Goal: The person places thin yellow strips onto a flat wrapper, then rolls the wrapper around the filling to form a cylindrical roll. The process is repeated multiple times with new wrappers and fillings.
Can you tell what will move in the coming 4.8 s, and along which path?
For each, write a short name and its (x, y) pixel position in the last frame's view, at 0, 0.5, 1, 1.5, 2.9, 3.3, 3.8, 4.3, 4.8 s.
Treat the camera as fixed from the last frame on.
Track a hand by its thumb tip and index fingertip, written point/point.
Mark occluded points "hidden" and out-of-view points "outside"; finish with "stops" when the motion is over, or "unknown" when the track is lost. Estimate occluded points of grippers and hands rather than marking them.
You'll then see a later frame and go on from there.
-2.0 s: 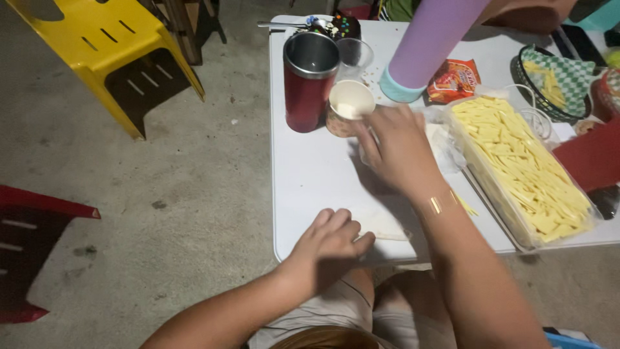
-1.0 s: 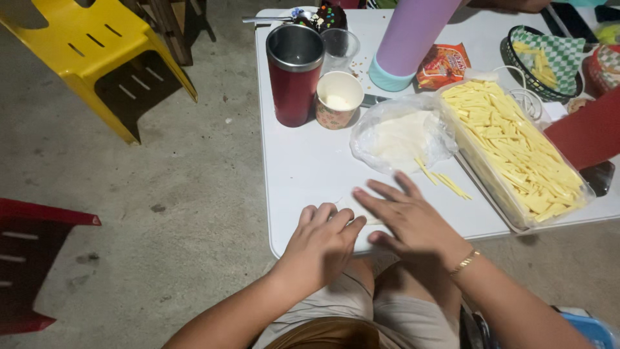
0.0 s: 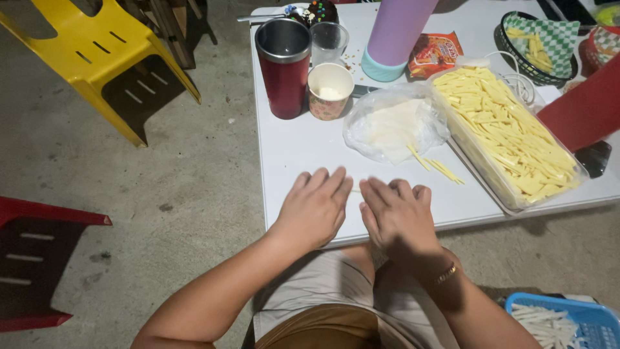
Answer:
thin white wrapper: (356, 190) (355, 183) (384, 211) (391, 198) hidden hidden hidden hidden hidden
thin white wrapper: (395, 125) (395, 125) (395, 125) (395, 125) (384, 124) (358, 211) (350, 207) stops
thin yellow strip: (418, 157) (418, 157) (418, 157) (418, 157) (408, 154) (417, 156) (420, 151) (386, 187) (351, 225)
left hand: (342, 206)/(347, 180) (332, 189)/(347, 163) (391, 270)/(375, 199) (396, 208)/(399, 137) (387, 134)/(392, 119) (337, 235)/(354, 217) (337, 243)/(344, 226) (336, 246)/(334, 235) (339, 239)/(338, 229)
right hand: (365, 209)/(364, 184) (367, 194)/(363, 169) (405, 215)/(402, 206) (396, 210)/(395, 202) (412, 161)/(416, 159) (414, 158)/(416, 154) (411, 160)/(413, 155) (355, 229)/(344, 218) (357, 229)/(352, 220)

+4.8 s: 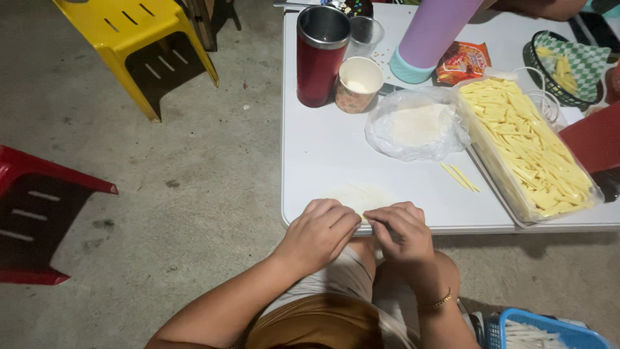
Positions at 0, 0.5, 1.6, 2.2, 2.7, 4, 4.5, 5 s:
thin white wrapper: (361, 203) (369, 200) (368, 198) (363, 194) (370, 189) stops
left hand: (355, 230)/(355, 221) (358, 211)/(357, 192) (345, 224)/(354, 214) (347, 223)/(360, 196) (362, 226)/(357, 205) (355, 218)/(368, 197) (347, 209)/(361, 194) (346, 204)/(359, 188)
right hand: (373, 224)/(369, 214) (369, 225)/(368, 216) (378, 222)/(368, 210) (373, 227)/(369, 202) (359, 99)/(367, 92) (366, 211)/(361, 173) (375, 207)/(373, 197) (380, 205)/(371, 188)

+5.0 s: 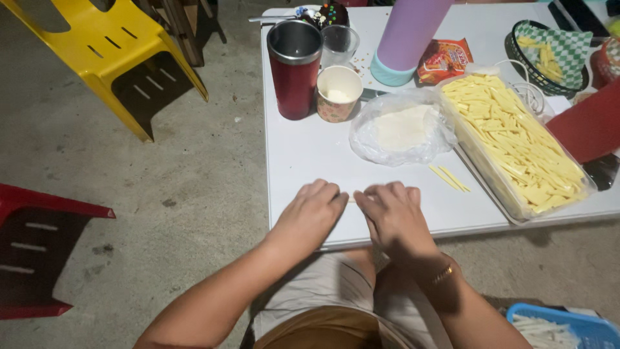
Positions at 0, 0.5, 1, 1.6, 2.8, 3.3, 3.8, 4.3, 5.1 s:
thin white wrapper: (351, 199) (351, 197) (369, 218) (354, 191) hidden hidden hidden hidden hidden
thin white wrapper: (404, 127) (404, 127) (404, 127) (404, 127) (412, 125) (421, 155) (380, 193) (364, 199) (338, 208)
thin yellow strip: (444, 177) (444, 177) (444, 177) (444, 177) (444, 177) (444, 177) (444, 177) (434, 173) (398, 199)
left hand: (331, 213)/(344, 196) (333, 209)/(343, 196) (369, 272)/(360, 211) (366, 245)/(344, 158) (404, 131)/(400, 126) (418, 146)/(429, 142) (376, 212)/(380, 205) (358, 187)/(370, 175) (348, 246)/(347, 235)
right hand: (366, 211)/(355, 195) (360, 203)/(355, 195) (388, 227)/(383, 210) (362, 199)/(360, 187) unknown

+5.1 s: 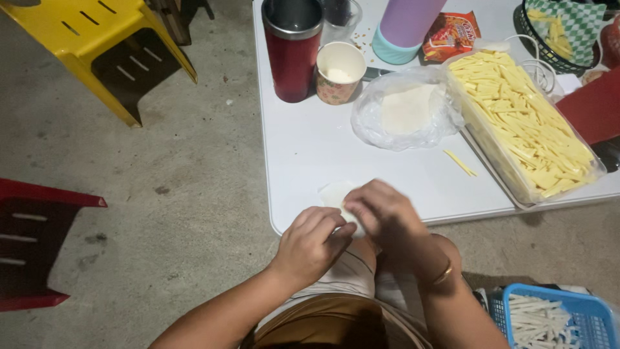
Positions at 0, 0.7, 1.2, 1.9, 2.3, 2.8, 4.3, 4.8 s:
thin white wrapper: (341, 198) (359, 199) (369, 199) (364, 204) (368, 207) (373, 211) (368, 205) (361, 207)
thin yellow strip: (404, 187) (365, 215) hidden hidden hidden hidden hidden hidden
left hand: (351, 237)/(350, 226) (350, 227)/(355, 216) (353, 216)/(363, 198) (350, 229)/(354, 221) (359, 233)/(363, 225) (354, 238)/(364, 226) (353, 238)/(373, 215) (365, 239)/(373, 214)
right hand: (353, 204)/(353, 199) (375, 232)/(373, 220) (364, 222)/(364, 212) (367, 225)/(369, 219) (373, 229)/(372, 222) (374, 234)/(375, 227) (364, 128)/(365, 109) (380, 230)/(363, 189)

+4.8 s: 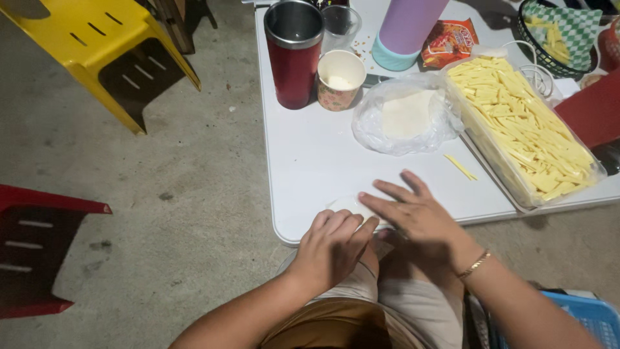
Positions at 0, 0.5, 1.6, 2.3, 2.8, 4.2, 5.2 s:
thin white wrapper: (360, 211) (368, 214) (367, 210) (370, 200) (404, 217) hidden hidden
stack of white wrappers: (408, 114) (408, 114) (408, 114) (408, 114) (408, 114) (403, 110) (463, 84)
clear plastic bag: (404, 135) (404, 135) (404, 135) (404, 135) (404, 135) (394, 138) (416, 130)
left hand: (365, 243)/(372, 218) (353, 244)/(371, 221) (355, 229)/(357, 195) (346, 209)/(367, 173) (396, 273)/(393, 201) (371, 122)/(384, 86) (401, 128)/(402, 94)
right hand: (380, 234)/(363, 194) (386, 234)/(379, 202) (372, 228)/(378, 197) (380, 211)/(376, 186) (421, 216)/(420, 203) (392, 125)/(407, 111) (489, 78)/(471, 62)

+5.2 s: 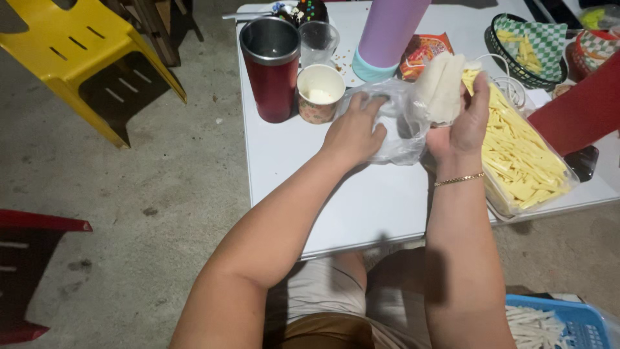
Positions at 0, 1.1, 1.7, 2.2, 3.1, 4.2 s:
thin white wrapper: hidden (401, 120) (405, 126) (387, 113) (386, 111) (403, 198)
stack of white wrappers: (441, 89) (387, 125) (378, 136) stops
clear plastic bag: (397, 136) (397, 153) stops
left hand: (385, 133)/(384, 100) (376, 121)/(371, 100) (396, 112)/(396, 102) (376, 98)/(370, 82) (377, 109)/(379, 74) (371, 197)/(369, 164)
right hand: (467, 83)/(449, 67) (410, 103)/(412, 97) (416, 107)/(412, 94) (412, 113)/(412, 81) (399, 106)/(401, 96) (444, 143)/(438, 132)

